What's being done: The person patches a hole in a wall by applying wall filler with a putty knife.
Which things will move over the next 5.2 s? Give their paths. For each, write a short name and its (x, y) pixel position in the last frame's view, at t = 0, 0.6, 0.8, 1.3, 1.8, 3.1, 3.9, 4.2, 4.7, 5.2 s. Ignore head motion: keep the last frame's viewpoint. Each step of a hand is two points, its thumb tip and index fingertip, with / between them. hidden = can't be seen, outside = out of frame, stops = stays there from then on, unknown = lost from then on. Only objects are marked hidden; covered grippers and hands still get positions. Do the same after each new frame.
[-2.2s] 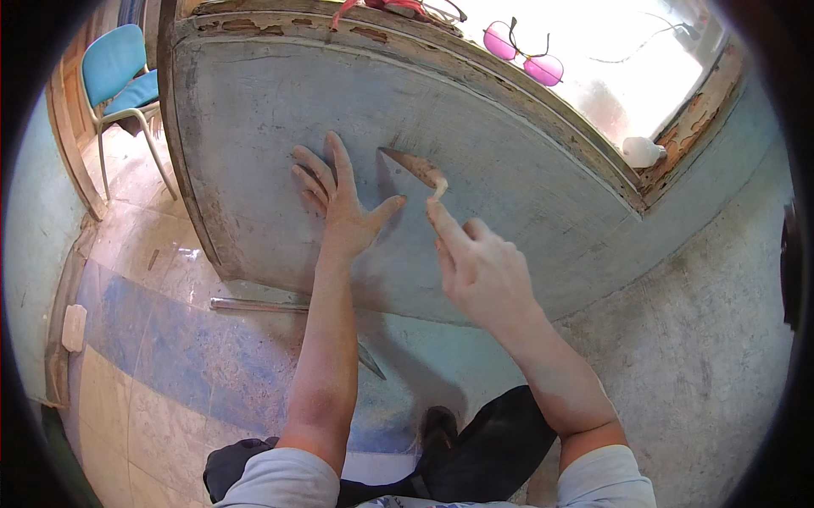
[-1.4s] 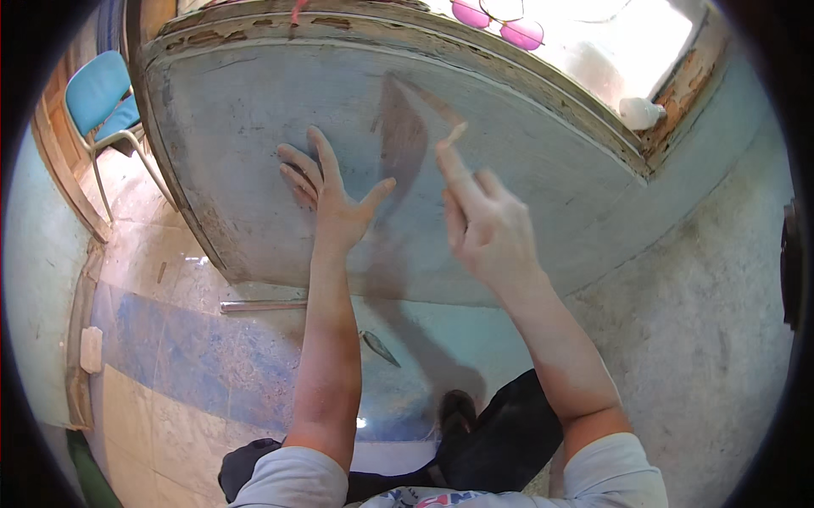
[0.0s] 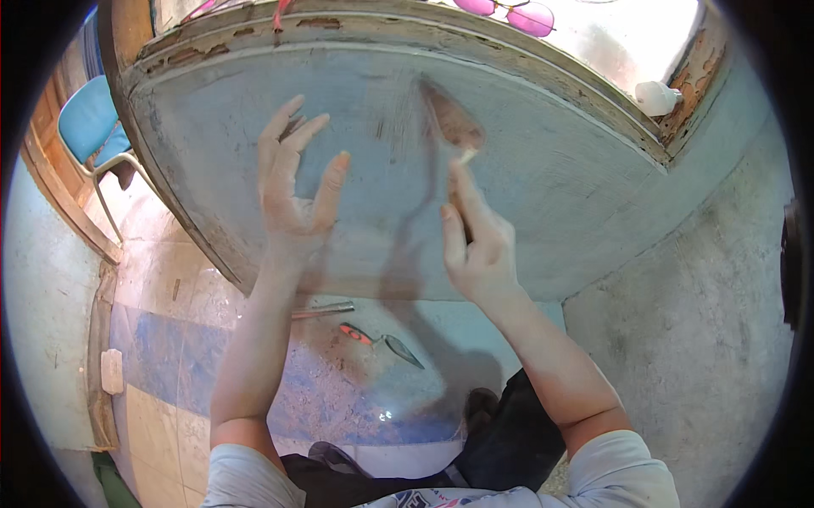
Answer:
pointed trowel with wooden handle: (463, 155) (436, 186) (457, 174) (470, 195) (447, 211) (419, 196) (454, 182) (428, 189) (456, 175) (411, 200)
left hand: (339, 155)/(319, 117) (364, 171)/(349, 114) (381, 178)/(358, 117) (399, 176)/(393, 140) (366, 142)/(387, 149) (390, 166)/(410, 180) (420, 144)/(440, 165) (392, 152)/(419, 167) (420, 134)/(441, 156) (379, 154)/(402, 167)
right hand: (444, 220)/(447, 171) (441, 238)/(434, 191) (455, 234)/(450, 188) (488, 247)/(490, 205) (472, 263)/(467, 225) (462, 227)/(447, 191) (491, 219)/(479, 186) (474, 217)/(459, 182) (485, 225)/(475, 191) (457, 229)/(448, 193)

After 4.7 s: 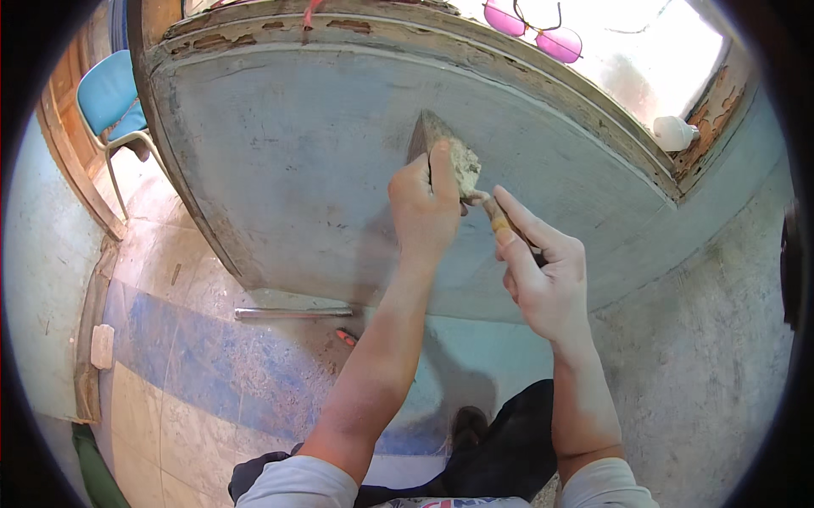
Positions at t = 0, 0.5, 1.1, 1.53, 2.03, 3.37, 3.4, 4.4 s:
pointed trowel with wooden handle: (474, 194) (427, 214) (422, 219) (454, 223) (415, 225) (385, 221) (375, 218) (414, 214)
left hand: (443, 149)/(460, 173) (400, 165)/(421, 180) (409, 172)/(419, 189) (431, 175)/(432, 188) (410, 184)/(413, 190) (238, 192)/(251, 183) (236, 193)/(250, 184) (260, 192)/(276, 186)
right hand: (498, 247)/(491, 212) (470, 248)/(465, 211) (455, 257)/(453, 222) (456, 271)/(457, 236) (433, 256)/(424, 243) (376, 239)/(367, 246) (370, 239)/(363, 246) (399, 237)/(392, 237)

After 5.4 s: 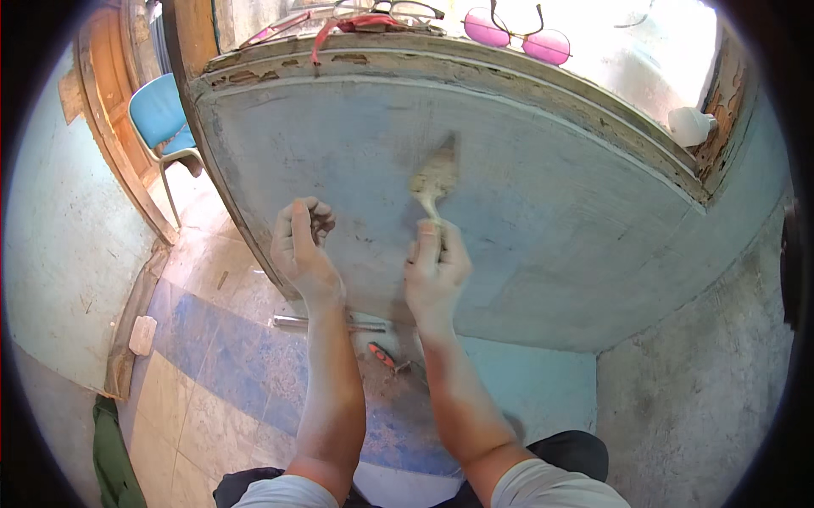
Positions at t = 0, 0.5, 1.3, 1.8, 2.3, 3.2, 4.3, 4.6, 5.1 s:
pointed trowel with wooden handle: (427, 203) (419, 194) (427, 193) (396, 182) (509, 188) (460, 230) (459, 216) (593, 190) (491, 254)
left hand: (297, 204)/(312, 202) (293, 205)/(309, 202) (291, 205)/(307, 202) (294, 205)/(310, 202) (310, 204)/(327, 200) (457, 225)/(476, 227) (388, 210)/(417, 194) (357, 207)/(382, 194) (385, 149)/(392, 134)
right hand: (422, 226)/(415, 231) (411, 219)/(408, 218) (423, 220)/(416, 221) (404, 206)/(400, 208) (489, 213)/(474, 194) (457, 274)/(462, 242) (469, 261)/(472, 243) (561, 217)/(562, 204) (491, 294)/(498, 229)

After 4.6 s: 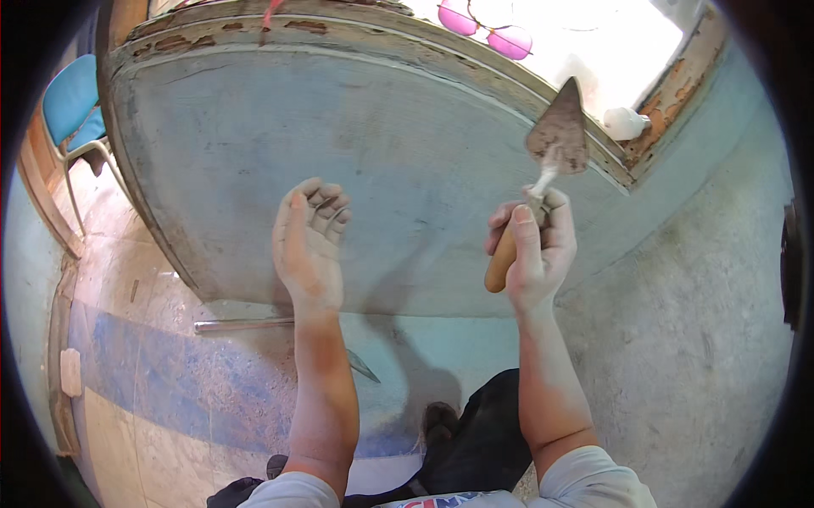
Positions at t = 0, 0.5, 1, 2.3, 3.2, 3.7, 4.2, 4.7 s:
pointed trowel with wooden handle: (544, 182) (436, 239) (531, 232) (528, 232) (501, 243) (507, 239) (505, 259) (504, 277)
left hand: (293, 197)/(315, 180) (335, 132)/(341, 116) (345, 165)/(291, 88) (327, 195)/(319, 130) (316, 211)/(309, 147) (315, 213)/(311, 148) stops
right hand: (514, 205)/(511, 192) (438, 279)/(442, 214) (522, 250)/(530, 210) (514, 252)/(528, 218) (496, 263)/(508, 229) (498, 257)/(498, 224) (515, 237)/(496, 228) (513, 237)/(487, 260)

